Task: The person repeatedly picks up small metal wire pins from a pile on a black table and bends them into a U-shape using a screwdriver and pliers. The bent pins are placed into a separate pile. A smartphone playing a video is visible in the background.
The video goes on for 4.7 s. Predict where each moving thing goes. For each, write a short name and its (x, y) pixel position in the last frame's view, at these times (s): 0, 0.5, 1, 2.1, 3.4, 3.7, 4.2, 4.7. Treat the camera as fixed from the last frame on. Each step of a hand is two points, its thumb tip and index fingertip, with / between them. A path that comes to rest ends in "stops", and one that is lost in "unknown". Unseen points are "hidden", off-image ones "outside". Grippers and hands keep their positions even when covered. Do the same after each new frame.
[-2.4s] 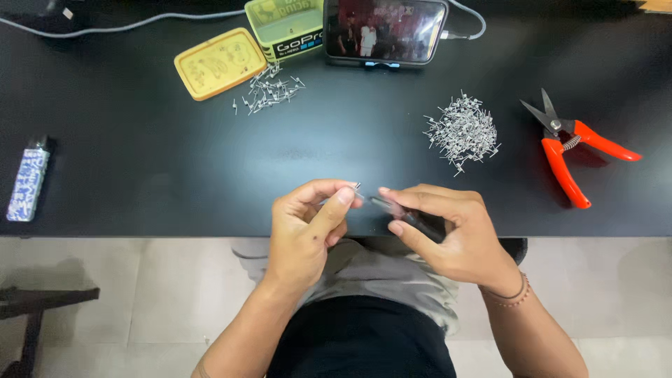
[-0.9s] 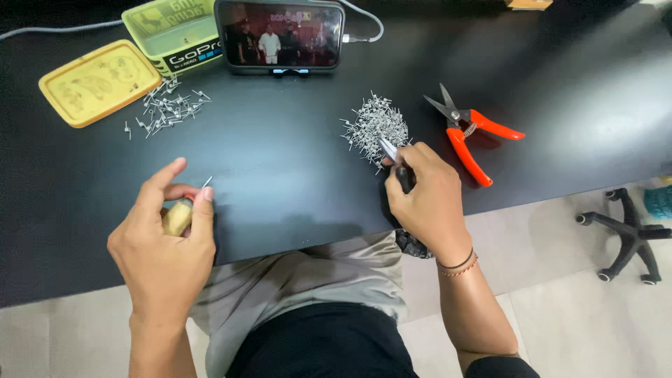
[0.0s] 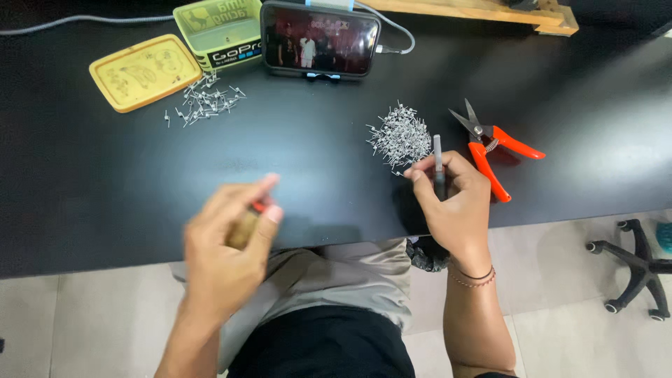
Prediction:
wooden-handled screwdriver with red collar: (248, 223) (306, 244) (274, 229) (262, 218) (266, 213) (263, 210) (271, 235) (273, 228)
black-handled pliers: (439, 173) (387, 211) (359, 218) (342, 218) (340, 215) (343, 218) (344, 220) (350, 220)
small metal wire pin: (411, 170) (349, 215) (311, 204) (297, 194) (291, 186) (290, 185) (299, 198) (304, 197)
left hand: (276, 209)/(275, 181) (341, 239)/(345, 218) (303, 209)/(309, 203) (291, 198)/(286, 202) (284, 195)/(285, 179) (282, 193)/(273, 181) (283, 210)/(300, 201) (294, 208)/(302, 196)
right hand: (418, 172)/(415, 175) (351, 217)/(358, 215) (342, 231)/(346, 211) (323, 228)/(315, 195) (322, 224)/(315, 196) (325, 227)/(317, 199) (329, 230)/(318, 206) (334, 226)/(322, 210)

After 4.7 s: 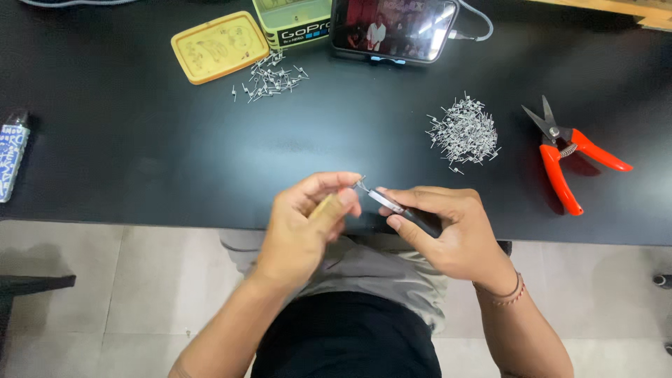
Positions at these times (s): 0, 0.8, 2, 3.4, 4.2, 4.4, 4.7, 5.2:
wooden-handled screwdriver with red collar: (327, 210) (342, 225) (280, 173) (312, 207) (315, 203) stops
black-handled pliers: (406, 212) (410, 213) (488, 178) (399, 211) (400, 217) (404, 217) (401, 215) (397, 209)
small metal wire pin: (456, 170) (456, 170) (456, 170) (351, 181) (351, 185) (348, 183) (342, 178) (352, 178)
left hand: (351, 192)/(358, 181) (355, 192)/(371, 191) (304, 157)/(276, 110) (343, 193)/(349, 178) (343, 188)/(347, 193) (338, 181)/(339, 171) (344, 197)/(345, 180) (349, 189)/(352, 175)
right hand: (389, 215)/(379, 198) (392, 217)/(383, 198) (476, 172)/(491, 191) (377, 215)/(374, 183) (382, 223)/(376, 188) (385, 220)/(381, 188) (377, 216)/(375, 187) (377, 214)/(375, 185)

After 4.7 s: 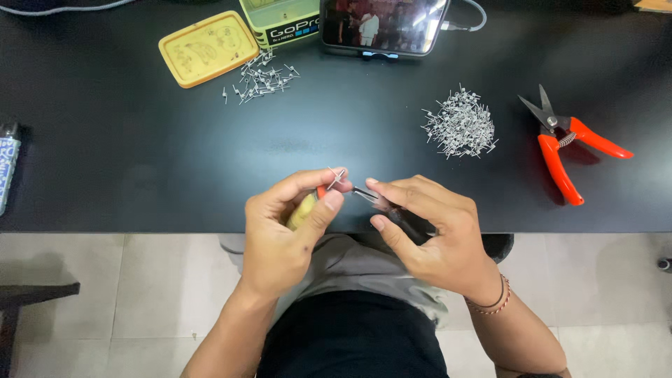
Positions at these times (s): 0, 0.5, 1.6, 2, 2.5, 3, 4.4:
wooden-handled screwdriver with red collar: (308, 207) (313, 205) (331, 203) (329, 210) (332, 210) (330, 213) (352, 243)
black-handled pliers: (396, 213) (393, 207) (410, 209) (408, 209) (409, 209) (409, 212) (438, 246)
small metal wire pin: (337, 177) (348, 177) (362, 177) (358, 181) (361, 180) (358, 188) (354, 236)
left hand: (338, 198)/(339, 180) (343, 189)/(346, 174) (362, 192)/(349, 171) (348, 190)/(356, 180) (362, 187)/(363, 179) (362, 202)/(357, 179) (357, 237)/(363, 233)
right hand: (372, 215)/(369, 186) (372, 213)/(369, 183) (388, 210)/(383, 187) (391, 211)/(386, 192) (393, 211)/(388, 194) (394, 216)/(388, 202) (416, 244)/(418, 218)

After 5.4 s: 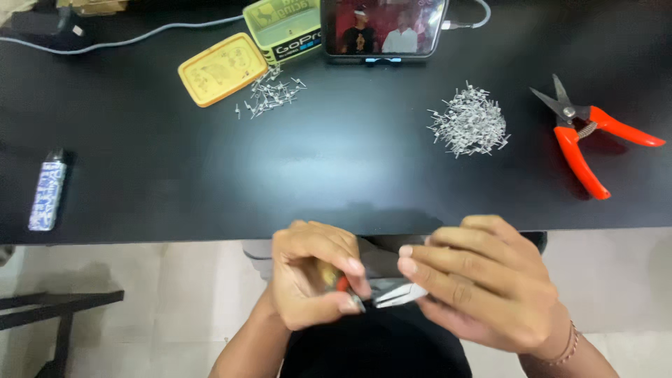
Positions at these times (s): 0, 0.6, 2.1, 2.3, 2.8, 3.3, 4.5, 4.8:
wooden-handled screwdriver with red collar: (336, 279) (288, 193) (314, 216) (314, 217) (320, 216) (314, 214) (321, 208) (325, 202)
black-handled pliers: (421, 290) (484, 164) (403, 211) (396, 212) (397, 214) (401, 219) (397, 211) (399, 210)
left hand: (363, 300)/(361, 272) (306, 177)/(286, 142) (338, 198)/(344, 189) (339, 200)/(346, 193) (343, 195)/(360, 208) (340, 197)/(337, 184) (340, 187)/(339, 174) (338, 184)/(340, 174)
right hand: (414, 290)/(405, 263) (480, 166)/(485, 173) (386, 220)/(375, 184) (376, 220)/(368, 189) (376, 222)/(371, 193) (382, 225)/(376, 192) (378, 220)/(374, 192) (381, 219)/(375, 189)

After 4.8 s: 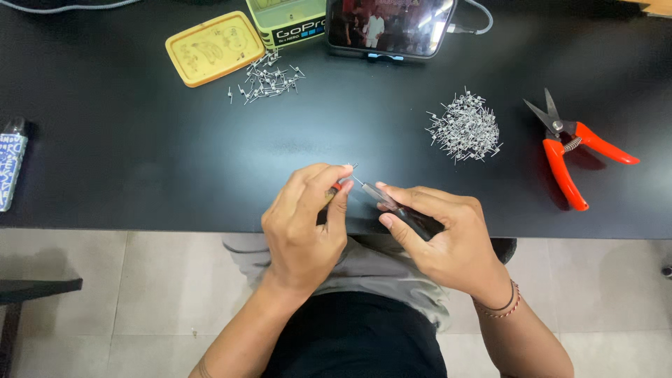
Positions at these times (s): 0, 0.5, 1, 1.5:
wooden-handled screwdriver with red collar: (328, 197) (332, 213) (330, 212) (342, 228)
small metal wire pin: (355, 175) (364, 182) (365, 186) (365, 195)
left hand: (342, 179)/(347, 169) (353, 189)/(357, 184) (364, 201)/(354, 178) (349, 200)/(363, 195)
right hand: (382, 218)/(378, 187) (389, 219)/(386, 194) (392, 221)/(385, 195) (391, 225)/(383, 207)

